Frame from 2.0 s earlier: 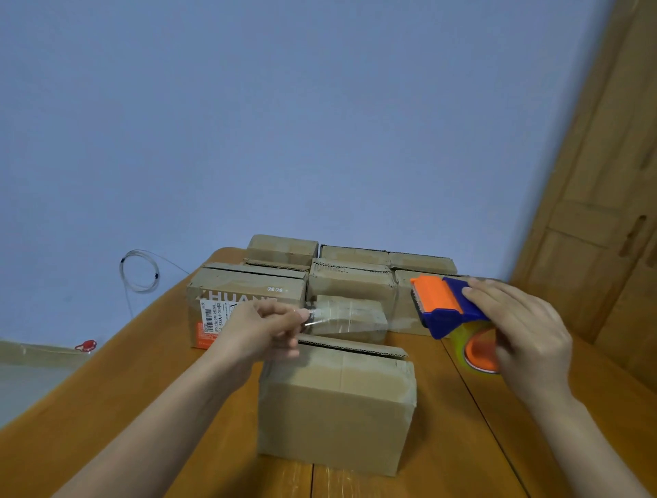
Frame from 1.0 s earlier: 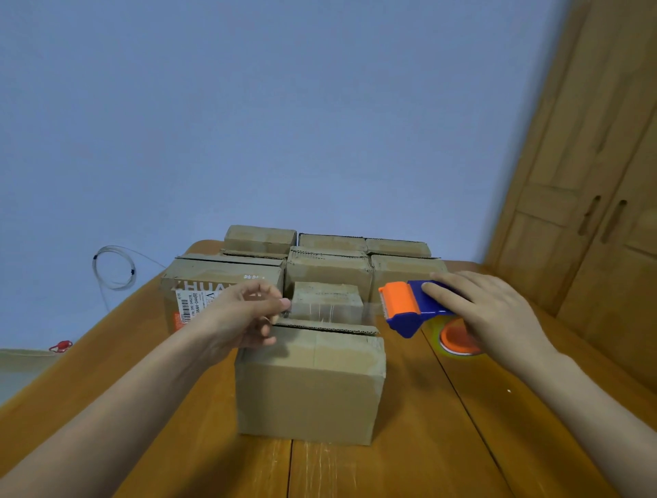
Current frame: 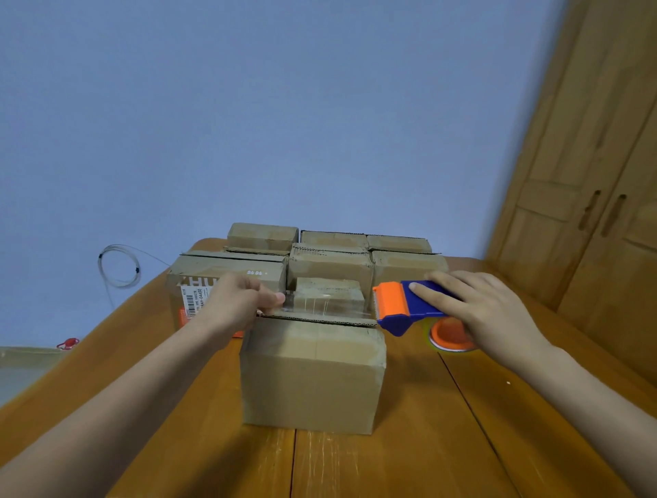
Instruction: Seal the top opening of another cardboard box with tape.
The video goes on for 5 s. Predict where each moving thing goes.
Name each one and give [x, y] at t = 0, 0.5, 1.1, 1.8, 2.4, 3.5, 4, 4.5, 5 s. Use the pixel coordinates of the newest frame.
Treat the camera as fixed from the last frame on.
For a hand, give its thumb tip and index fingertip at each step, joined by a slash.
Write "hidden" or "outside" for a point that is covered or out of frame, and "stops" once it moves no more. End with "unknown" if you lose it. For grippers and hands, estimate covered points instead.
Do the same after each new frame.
blue and orange tape dispenser: [421, 310] [460, 326] [457, 314] [421, 332] [419, 353] [359, 371] [374, 395] [368, 380] [382, 372]
plain brown cardboard box: [313, 371] [313, 371] [313, 371] [313, 371] [313, 371] [270, 360] [268, 359] stops
left hand: [282, 295]/[272, 312] [255, 291]/[247, 304] [259, 307]/[254, 313] [237, 321]/[220, 319] [228, 321]/[231, 330] [320, 320]/[322, 298] [327, 333]/[333, 310] [341, 337]/[335, 315] [333, 344]/[330, 321]
right hand: [448, 317]/[417, 277] [496, 341]/[459, 295] [492, 330]/[457, 284] [449, 348]/[419, 303] [440, 362]/[419, 323] [377, 404]/[368, 336] [389, 427]/[366, 354] [371, 362]/[343, 342] [353, 374]/[349, 359]

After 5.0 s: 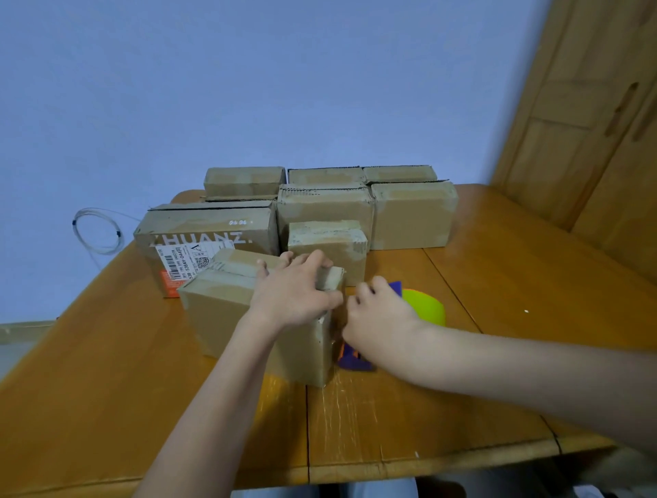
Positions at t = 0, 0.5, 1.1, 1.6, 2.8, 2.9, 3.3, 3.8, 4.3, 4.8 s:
blue and orange tape dispenser: [395, 318] [434, 333] [410, 318] [431, 275] [418, 239] [417, 238] [415, 224] [387, 214] [414, 238] [422, 241]
plain brown cardboard box: [262, 316] [263, 316] [268, 354] [335, 364] stops
left hand: [337, 294]/[331, 268] [335, 278]/[334, 257] [337, 273]/[295, 263] [326, 268]/[284, 296] [357, 212]/[365, 232] [351, 215]/[362, 234] [357, 215]/[358, 237] [324, 223]/[333, 236] [258, 260]/[256, 276] [248, 265]/[246, 280]
right hand: [363, 323]/[356, 308] [446, 337]/[416, 300] [412, 330]/[413, 290] [453, 290]/[430, 234] [453, 244]/[409, 183] [447, 237]/[405, 179] [446, 220]/[402, 172] [414, 207]/[363, 177] [442, 233]/[390, 208] [455, 241]/[404, 212]

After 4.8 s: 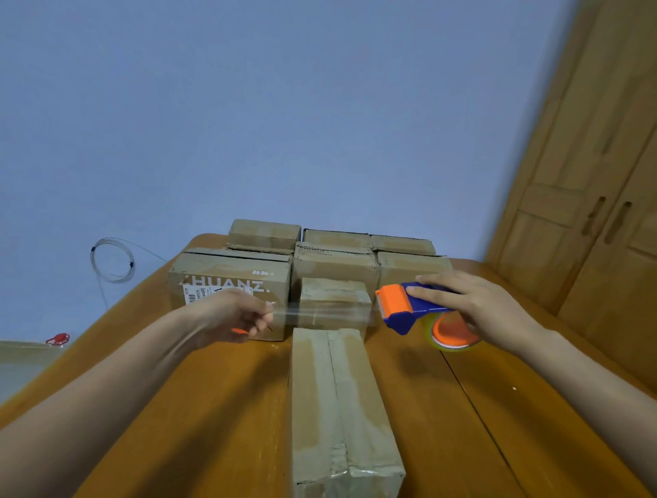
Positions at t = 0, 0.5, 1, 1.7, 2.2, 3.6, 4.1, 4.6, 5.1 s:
blue and orange tape dispenser: [423, 311] [426, 316] [420, 322] [404, 350] [404, 353] [400, 363] [393, 374] stops
plain brown cardboard box: [342, 416] [342, 416] [342, 416] [342, 416] [342, 416] [287, 403] [288, 411] [288, 402] [285, 394]
left hand: [272, 313]/[270, 327] [278, 311]/[269, 333] [272, 316]/[267, 334] [286, 341]/[286, 366] [289, 340]/[295, 364] [306, 333]/[306, 327] [366, 341]/[319, 296] [359, 337]/[320, 300] [360, 330]/[319, 285]
right hand: [451, 314]/[410, 285] [448, 323]/[408, 291] [440, 330]/[403, 297] [424, 358]/[386, 324] [423, 365]/[387, 326] [425, 399]/[390, 342] [418, 428]/[390, 357] [408, 371]/[380, 327] [403, 376]/[377, 328]

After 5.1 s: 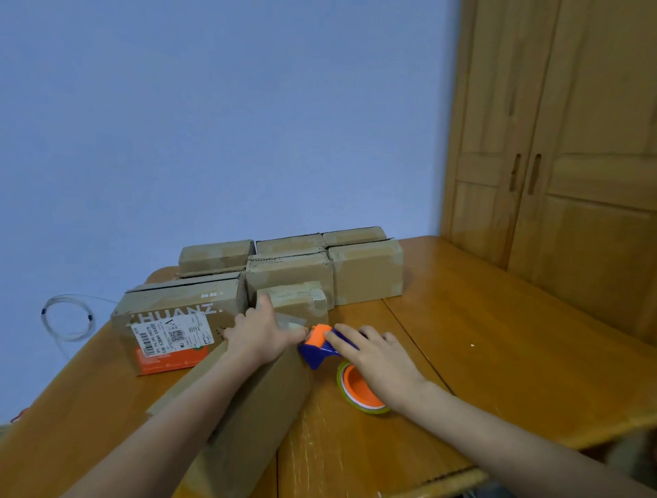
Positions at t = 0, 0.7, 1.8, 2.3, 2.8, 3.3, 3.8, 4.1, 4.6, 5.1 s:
blue and orange tape dispenser: [347, 360] [347, 356] [341, 377] [341, 371] [336, 346] [362, 341] [367, 373] [366, 374] [355, 373] [355, 373]
plain brown cardboard box: [241, 407] [241, 405] [240, 409] [240, 409] [240, 408] [237, 407] [229, 397] [229, 395] [225, 388] [223, 387]
left hand: [310, 327]/[266, 293] [310, 328]/[266, 296] [305, 326]/[266, 297] [317, 336]/[266, 295] [308, 340]/[269, 293] [305, 340]/[268, 290] [300, 363]/[291, 290] [304, 368]/[288, 288] [295, 376]/[285, 292] [295, 377]/[283, 289]
right hand: [359, 360]/[325, 321] [357, 349]/[322, 318] [356, 375]/[325, 339] [353, 358]/[318, 332] [335, 336]/[312, 329] [361, 338]/[345, 328] [376, 369]/[369, 348] [370, 351]/[353, 324] [327, 355]/[291, 323] [315, 362]/[286, 325]

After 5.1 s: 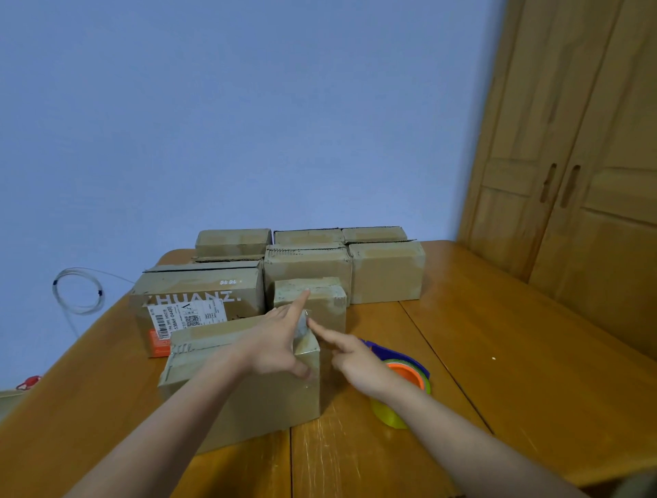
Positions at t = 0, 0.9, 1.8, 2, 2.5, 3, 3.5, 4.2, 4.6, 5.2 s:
left hand: [315, 376]/[308, 283] [312, 384]/[309, 286] [312, 385]/[306, 286] [311, 385]/[305, 286] [312, 384]/[308, 284] [310, 384]/[313, 287] [311, 390]/[320, 292] [310, 389]/[320, 290] [309, 384]/[313, 283] [310, 382]/[313, 282]
right hand: [335, 362]/[308, 321] [312, 313]/[307, 318] [313, 315]/[314, 322] [312, 317]/[313, 322] [311, 325]/[291, 323] [316, 368]/[309, 344] [307, 366]/[319, 375] [300, 364]/[311, 343] [312, 353]/[317, 328] [301, 391]/[314, 355]

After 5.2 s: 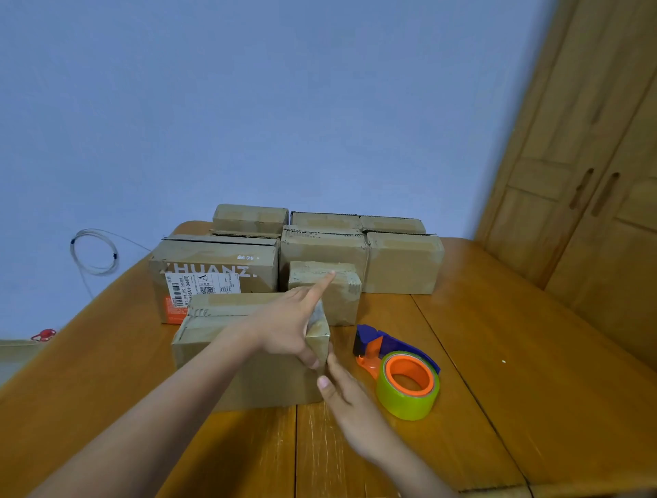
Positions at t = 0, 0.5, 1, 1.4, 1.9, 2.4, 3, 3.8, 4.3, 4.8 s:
blue and orange tape dispenser: [397, 370] [397, 370] [397, 370] [397, 370] [397, 370] [397, 370] [397, 368] [401, 266] [380, 254] [381, 245]
plain brown cardboard box: [253, 351] [246, 360] [254, 364] [280, 368] [317, 375] [317, 372] [314, 373] [319, 379] stops
left hand: [322, 365]/[333, 265] [322, 346]/[336, 287] [303, 331]/[278, 293] [313, 360]/[305, 300] [325, 326]/[300, 298] [320, 336]/[306, 292] [334, 320]/[317, 282] [344, 337]/[331, 298] [337, 227]/[343, 257] [324, 240]/[326, 250]
right hand: [314, 372]/[328, 339] [359, 299]/[347, 291] [303, 312]/[287, 290] [313, 333]/[300, 303] [316, 334]/[312, 295] [357, 310]/[342, 285] [396, 369]/[384, 328] [417, 262]/[392, 235] [397, 245]/[371, 219] [395, 245]/[364, 214]

